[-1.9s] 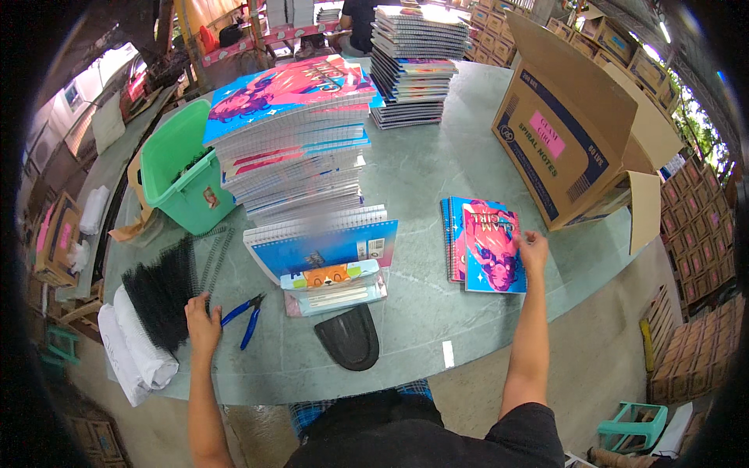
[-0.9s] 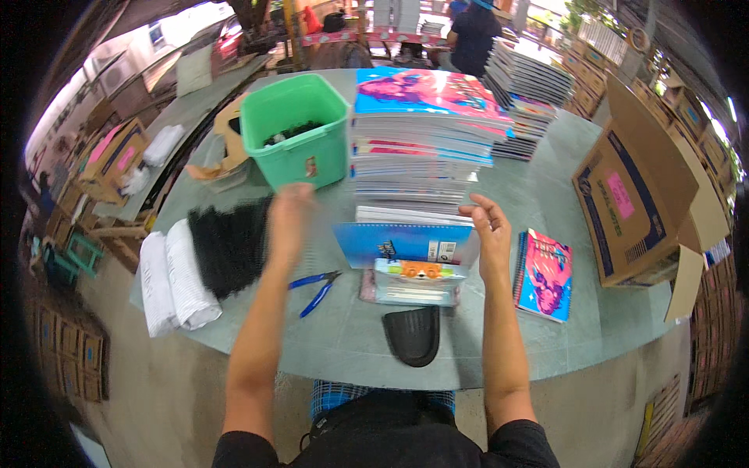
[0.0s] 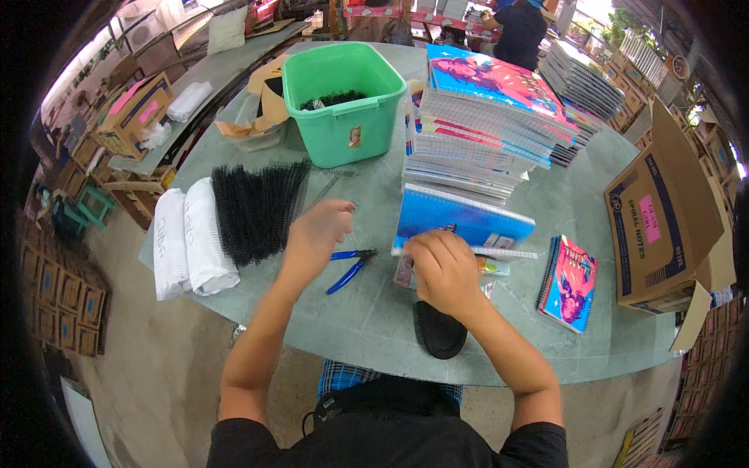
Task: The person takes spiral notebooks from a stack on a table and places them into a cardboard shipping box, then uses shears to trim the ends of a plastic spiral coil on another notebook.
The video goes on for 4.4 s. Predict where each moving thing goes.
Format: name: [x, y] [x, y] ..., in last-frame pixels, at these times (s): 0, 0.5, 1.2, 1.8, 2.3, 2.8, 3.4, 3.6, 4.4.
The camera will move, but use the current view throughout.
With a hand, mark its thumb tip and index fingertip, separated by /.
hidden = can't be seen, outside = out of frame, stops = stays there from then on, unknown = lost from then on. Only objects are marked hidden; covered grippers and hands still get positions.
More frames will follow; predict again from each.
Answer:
pink and blue spiral notebook: [466, 252] [472, 240] [470, 235] [445, 229] [430, 230] [434, 229] [449, 237] [431, 227] [412, 234]
black rubber pad: [441, 330] [441, 330] [441, 330] [395, 275] [395, 261] [420, 258] [456, 253] [456, 281] [432, 321]
black plastic spiral coil: [368, 255] [388, 228] [362, 204] [386, 206] [393, 204] [429, 205] [434, 211] [453, 217] [430, 226]
left hand: [349, 215]/[349, 208] [383, 232]/[380, 229] [401, 257]/[393, 243] [392, 263]/[400, 245] [379, 243]/[401, 224] [403, 243]/[426, 223] [445, 245]/[459, 225] [453, 262]/[468, 249] [503, 261]/[507, 244]
right hand: [412, 264]/[412, 249] [399, 233]/[408, 224] [402, 216]/[408, 201] [462, 235]/[467, 228] [450, 236]/[448, 226] [486, 248]/[487, 235] [489, 244]/[484, 232] [515, 237]/[488, 234] [487, 252]/[481, 239]

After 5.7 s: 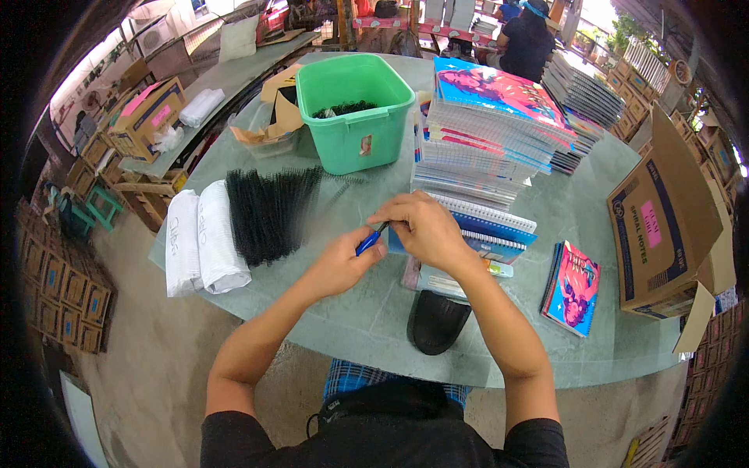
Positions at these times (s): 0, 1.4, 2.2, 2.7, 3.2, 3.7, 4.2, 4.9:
pink and blue spiral notebook: [466, 243] [456, 248] [573, 292] stops
pink and blue spiral notebook: [480, 219] [480, 219] [480, 219] [480, 219] [470, 237] [477, 241] [472, 241] [457, 240]
blue-handled cutters: [371, 239] [346, 194] [350, 254] stops
black plastic spiral coil: [398, 222] [440, 242] [550, 276] stops
black plastic spiral coil: hidden hidden hidden [313, 199] [323, 257] [393, 227] [385, 220] [381, 209]
left hand: [382, 252]/[379, 246] [364, 200]/[349, 190] [306, 232]/[301, 224] [306, 225]/[299, 219] [311, 192]/[314, 183] [395, 228]/[394, 226] [387, 210]/[381, 211] [439, 319]/[435, 296]
right hand: [396, 224]/[379, 217] [462, 254]/[460, 241] [552, 274]/[556, 273] [484, 264]/[497, 233] [414, 214]/[418, 204] [400, 231]/[418, 220] [399, 228]/[404, 216] [419, 223]/[421, 209]

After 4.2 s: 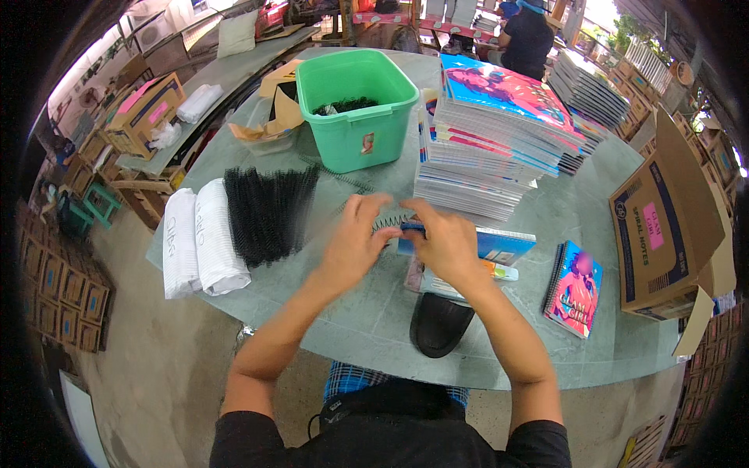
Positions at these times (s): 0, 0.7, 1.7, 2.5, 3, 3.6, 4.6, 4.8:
pink and blue spiral notebook: [477, 243] [462, 242] [456, 239] [465, 230] [464, 228] [469, 239] [459, 240] [459, 241]
black rubber pad: [440, 325] [444, 332] [430, 238] [455, 284] [477, 284] [447, 329] stops
black plastic spiral coil: [390, 221] [385, 210] [443, 220] [444, 201] [461, 212] [455, 221] [451, 220] [449, 219]
left hand: [392, 211]/[385, 212] [442, 321]/[438, 297] [417, 232]/[425, 205] [447, 271]/[469, 255] [467, 263]/[482, 244] [500, 262]/[505, 240] [356, 269]/[361, 251] [338, 272]/[339, 251]
right hand: [404, 230]/[408, 217] [424, 224]/[427, 210] [466, 240]/[465, 228] [495, 250]/[491, 239] [526, 232]/[490, 239] [499, 251]/[497, 239] [470, 232]/[474, 209] [412, 217]/[404, 198]

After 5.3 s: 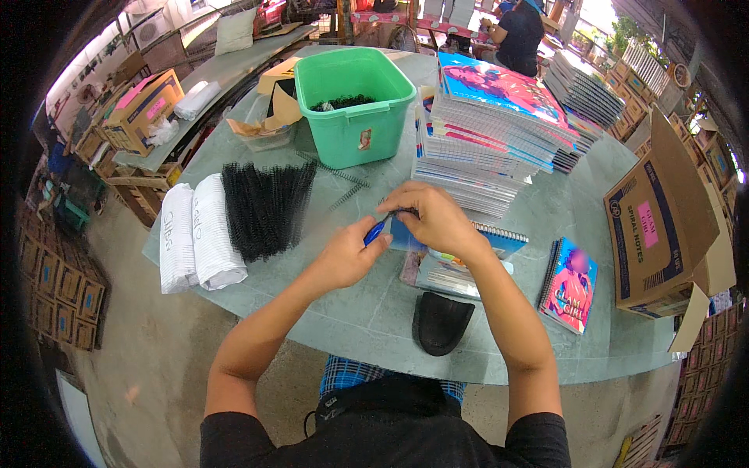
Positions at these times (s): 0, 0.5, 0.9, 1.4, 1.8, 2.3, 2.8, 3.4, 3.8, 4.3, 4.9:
pink and blue spiral notebook: [462, 238] [463, 238] [453, 235] [582, 280] [573, 287] [589, 286] stops
batch of unbound notebooks: [501, 92] [501, 92] [501, 92] [501, 92] [501, 92] [501, 92] [506, 93] [487, 127] [499, 213] [480, 234] [486, 231]
blue-handled cutters: [376, 230] [370, 236] [345, 129] [352, 193] [353, 227] [377, 250] [377, 251] stops
black plastic spiral coil: [477, 227] [479, 231] [425, 219] [553, 270] [547, 277] [556, 277] stops
left hand: [387, 243]/[376, 236] [377, 250]/[374, 244] [359, 122]/[359, 123] [365, 205]/[361, 196] [360, 240]/[351, 223] [381, 259]/[367, 237] [382, 260]/[373, 243] [390, 168]/[395, 130] [454, 217]/[445, 191] [427, 203]/[419, 187] [347, 213]/[342, 208]
right hand: [401, 217]/[392, 207] [405, 215]/[410, 205] [438, 233]/[436, 216] [614, 291]/[613, 278] [596, 293]/[598, 295] [600, 209]/[623, 187] [460, 115]/[450, 89] [426, 207]/[399, 157] [526, 252]/[531, 237] [522, 230]/[520, 220] [529, 228]/[520, 235]

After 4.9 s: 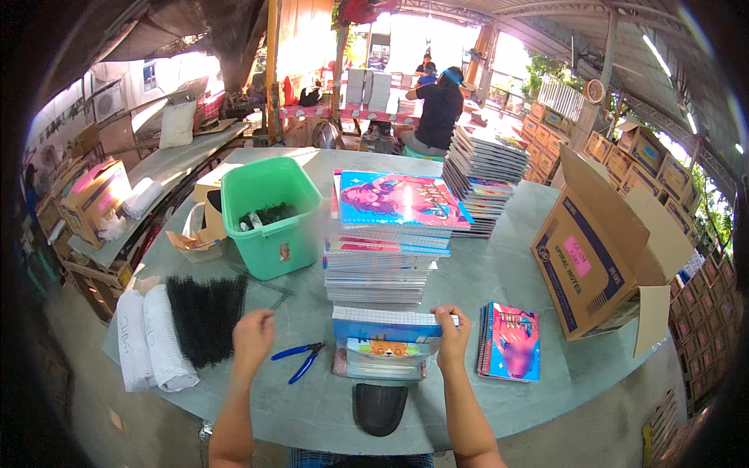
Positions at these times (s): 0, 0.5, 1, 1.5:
batch of unbound notebooks: [387, 325] [364, 321] stops
black plastic spiral coil: hidden [244, 300] [242, 333] [264, 365]
left hand: [274, 322]/[270, 317] [251, 330]/[248, 327] [243, 313]/[239, 292] [320, 330]/[318, 326]
right hand: [440, 307]/[434, 315] [389, 313]/[396, 287] [356, 348]/[341, 340] [333, 331]/[336, 315]

